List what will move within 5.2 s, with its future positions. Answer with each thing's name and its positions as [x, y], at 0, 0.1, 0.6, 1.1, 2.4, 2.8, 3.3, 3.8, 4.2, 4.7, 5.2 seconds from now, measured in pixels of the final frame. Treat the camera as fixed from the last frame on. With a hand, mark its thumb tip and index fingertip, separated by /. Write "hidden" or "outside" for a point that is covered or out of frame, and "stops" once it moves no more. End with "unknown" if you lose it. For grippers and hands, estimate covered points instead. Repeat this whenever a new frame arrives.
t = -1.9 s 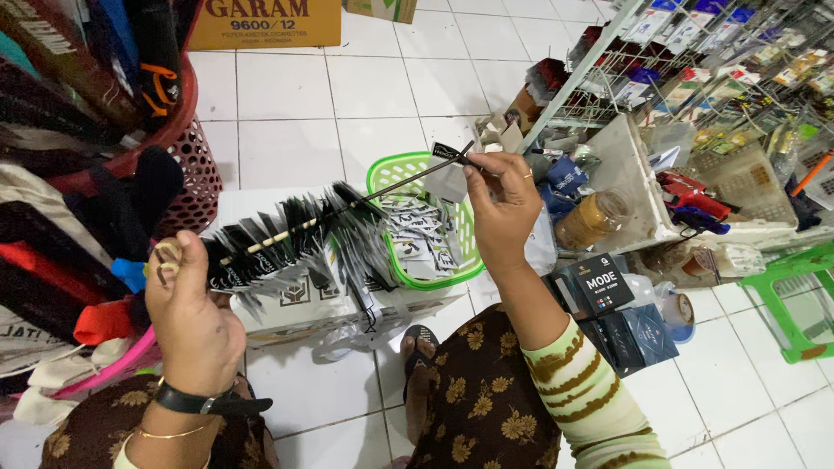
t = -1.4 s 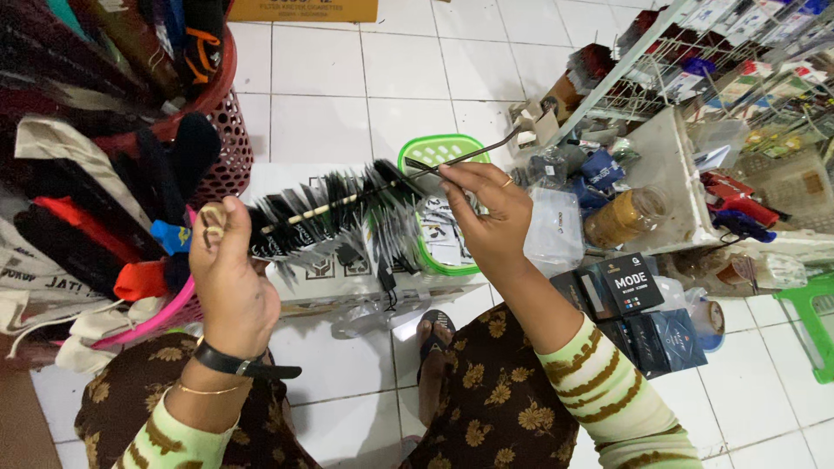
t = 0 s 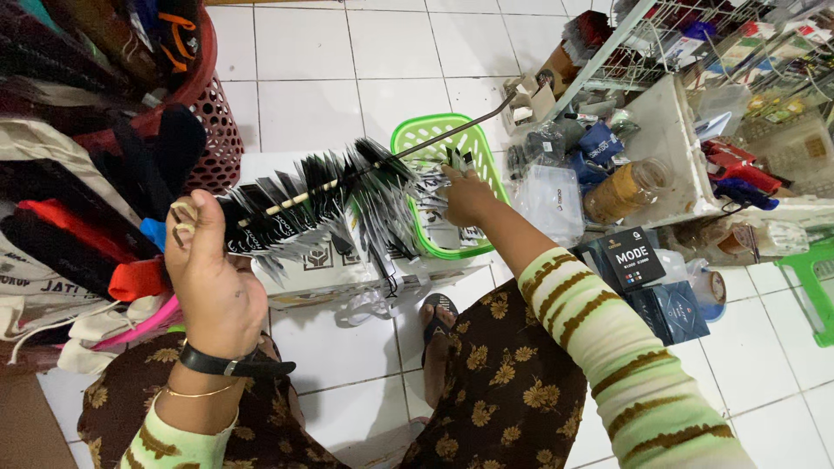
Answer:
fishhook packet with black header: hidden hidden hidden hidden [511, 114] [504, 122] [464, 159] [423, 186] hidden hidden hidden
left hand: [191, 201]/[198, 219] [193, 201]/[198, 220] [190, 204]/[196, 220] [188, 202]/[195, 221] [200, 194]/[200, 236] [202, 194]/[202, 236] [200, 197]/[205, 213] [202, 194]/[207, 210] [190, 193]/[198, 210] stops
right hand: [444, 215]/[440, 197] [442, 214]/[441, 190] [468, 199]/[474, 193] [466, 180]/[462, 166] [490, 135]/[485, 125] [486, 139]/[482, 134] [450, 156]/[446, 145] [418, 187]/[400, 169] [441, 206]/[436, 180] [426, 228]/[436, 202] [446, 205]/[466, 204]

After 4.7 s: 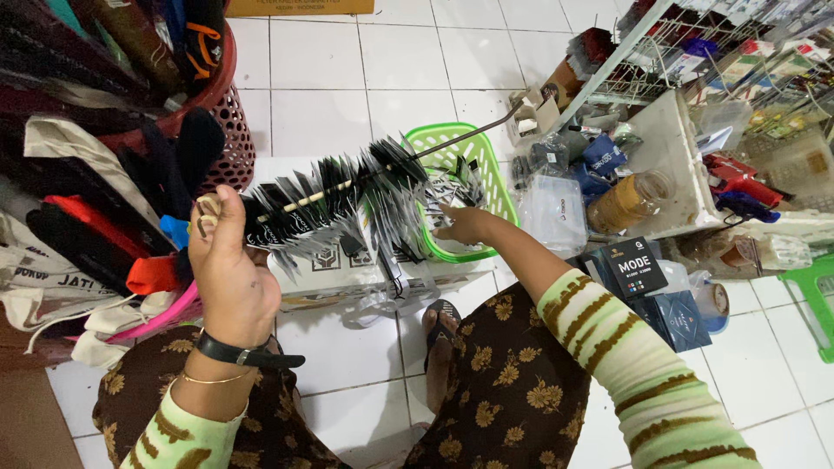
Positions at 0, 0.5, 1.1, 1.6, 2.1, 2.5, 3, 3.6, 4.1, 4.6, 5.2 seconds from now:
metal display rod loaded with packets: [351, 184] [348, 183] [345, 180] [340, 176] stops
fishhook packet with black header: hidden hidden [496, 138] [518, 83] [509, 106] [500, 109] [487, 115] [413, 153] hidden hidden hidden
left hand: [215, 196]/[216, 212] [214, 193]/[219, 207] [216, 191]/[223, 210] [204, 193]/[213, 207] [199, 193]/[208, 209] [204, 192]/[205, 226] [200, 190]/[203, 210] stops
right hand: [433, 233]/[443, 208] [453, 211]/[472, 210] [499, 150]/[504, 137] [515, 99]/[523, 78] [523, 124]/[518, 120] [509, 124]/[507, 123] [498, 127]/[494, 107] [428, 164]/[407, 148] [444, 174]/[437, 152] [442, 213]/[433, 196] [438, 176]/[445, 172]

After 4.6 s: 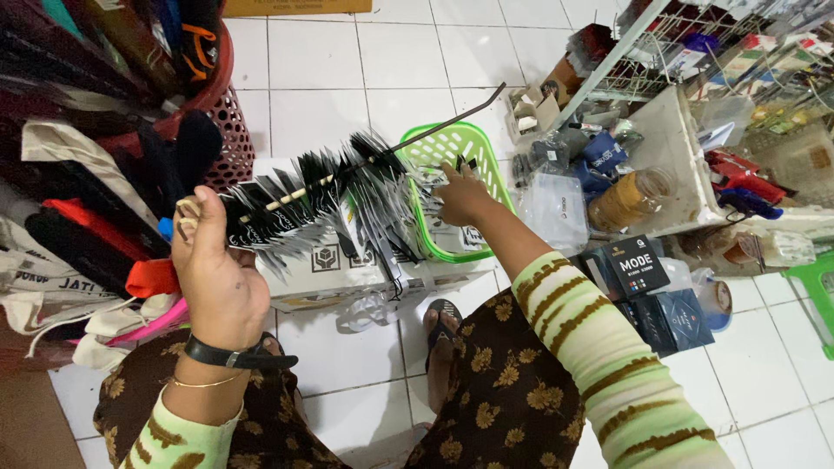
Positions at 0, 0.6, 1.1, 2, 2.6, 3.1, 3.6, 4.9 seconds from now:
fishhook packet with black header: hidden hidden [465, 132] [501, 93] [502, 97] [486, 101] [418, 155] hidden
left hand: [198, 194]/[205, 209] [198, 194]/[206, 211] [190, 195]/[203, 212] [193, 196]/[203, 210] [199, 192]/[200, 230] [194, 193]/[196, 226] [199, 196]/[208, 211] [191, 196]/[199, 207]
right hand: [442, 213]/[433, 196] [438, 176]/[445, 172] [479, 138]/[492, 129] [505, 121]/[512, 96] [513, 120]/[520, 100] [500, 125]/[502, 108] [427, 161]/[412, 145] [445, 169]/[442, 160]

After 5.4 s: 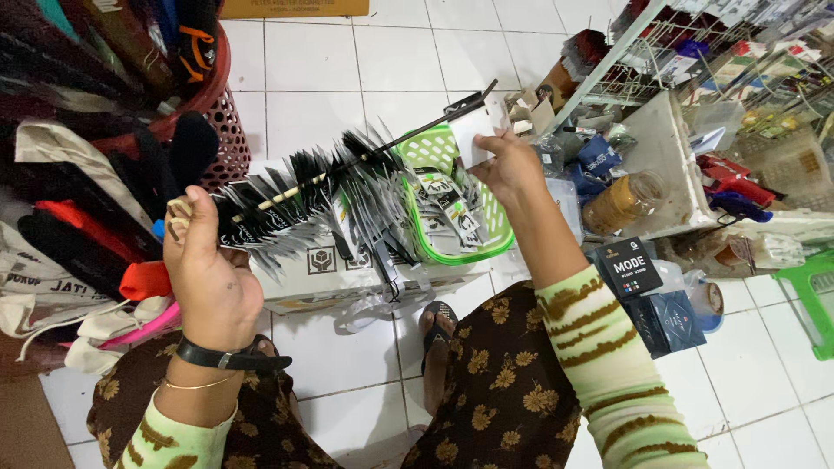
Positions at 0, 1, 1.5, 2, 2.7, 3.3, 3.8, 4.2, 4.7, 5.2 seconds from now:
fishhook packet with black header: [472, 129] [491, 111] [468, 120] [403, 162] hidden hidden hidden hidden hidden hidden
fishhook packet with black header: hidden hidden hidden hidden hidden hidden [447, 176] [449, 149] [485, 128] [493, 127]
left hand: [187, 197]/[193, 211] [194, 193]/[195, 226] [189, 194]/[191, 231] [201, 197]/[206, 214] [190, 196]/[197, 212] [191, 200]/[200, 214] [193, 197]/[202, 211] [197, 195]/[205, 211] [204, 192]/[210, 211] [204, 197]/[210, 215]
right hand: [476, 133]/[482, 124] [502, 133]/[510, 108] [481, 139]/[487, 118] [413, 176]/[394, 156] [439, 210]/[444, 188] [459, 210]/[463, 207] [452, 172]/[460, 157] [460, 144]/[467, 135] [498, 123]/[504, 113] [509, 122]/[514, 115]

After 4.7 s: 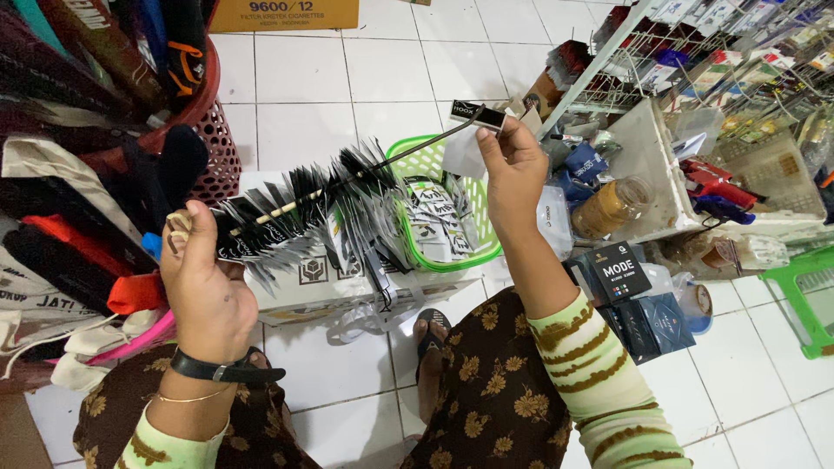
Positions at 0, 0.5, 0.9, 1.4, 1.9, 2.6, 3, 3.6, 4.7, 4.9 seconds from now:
fishhook packet with black header: [470, 138] [478, 137] [462, 143] [386, 168] hidden hidden hidden hidden hidden hidden
left hand: [192, 204]/[199, 223] [192, 210]/[199, 227] [187, 208]/[195, 224] [192, 210]/[199, 225] [177, 211]/[185, 227] [178, 210]/[186, 226] [174, 212]/[183, 230] [187, 208]/[193, 225] [180, 214]/[189, 228] [179, 214]/[189, 230]
right hand: [483, 132]/[489, 123] [493, 132]/[498, 125] [475, 137]/[478, 129] [407, 190]/[394, 170] [426, 189]/[422, 179] [418, 226]/[420, 193] [449, 198]/[445, 197] [472, 148]/[477, 135] [489, 148]/[497, 129] [466, 153]/[458, 132]

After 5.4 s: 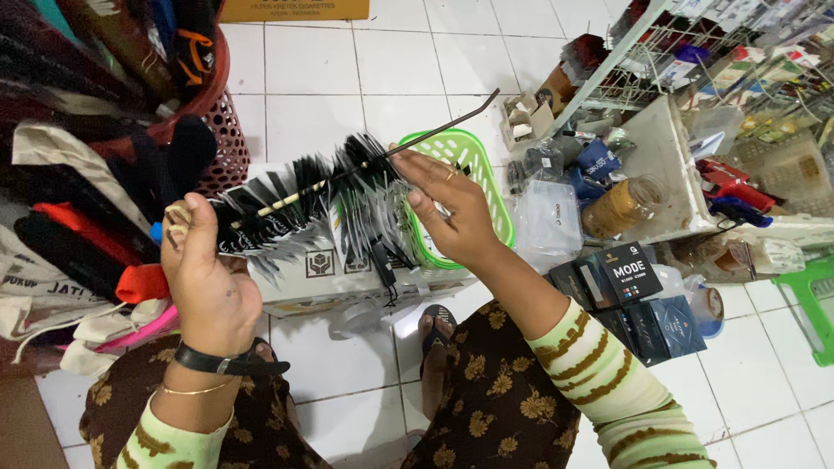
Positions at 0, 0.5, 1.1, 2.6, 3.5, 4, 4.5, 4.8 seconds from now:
fishhook packet with black header: hidden hidden hidden [487, 126] [509, 123] [496, 129] [486, 131] [468, 139]
left hand: [183, 207]/[189, 224] [181, 204]/[188, 218] [179, 206]/[187, 222] [189, 199]/[199, 215] [203, 199]/[200, 238] [202, 199]/[202, 236] [199, 200]/[200, 217] [199, 201]/[201, 231]
right hand: [413, 195]/[397, 167] [429, 171]/[426, 157] [430, 217]/[436, 196] [502, 139]/[513, 121] [523, 145]/[519, 120] [500, 145]/[481, 149] [482, 154]/[478, 167] [471, 162]/[468, 174]

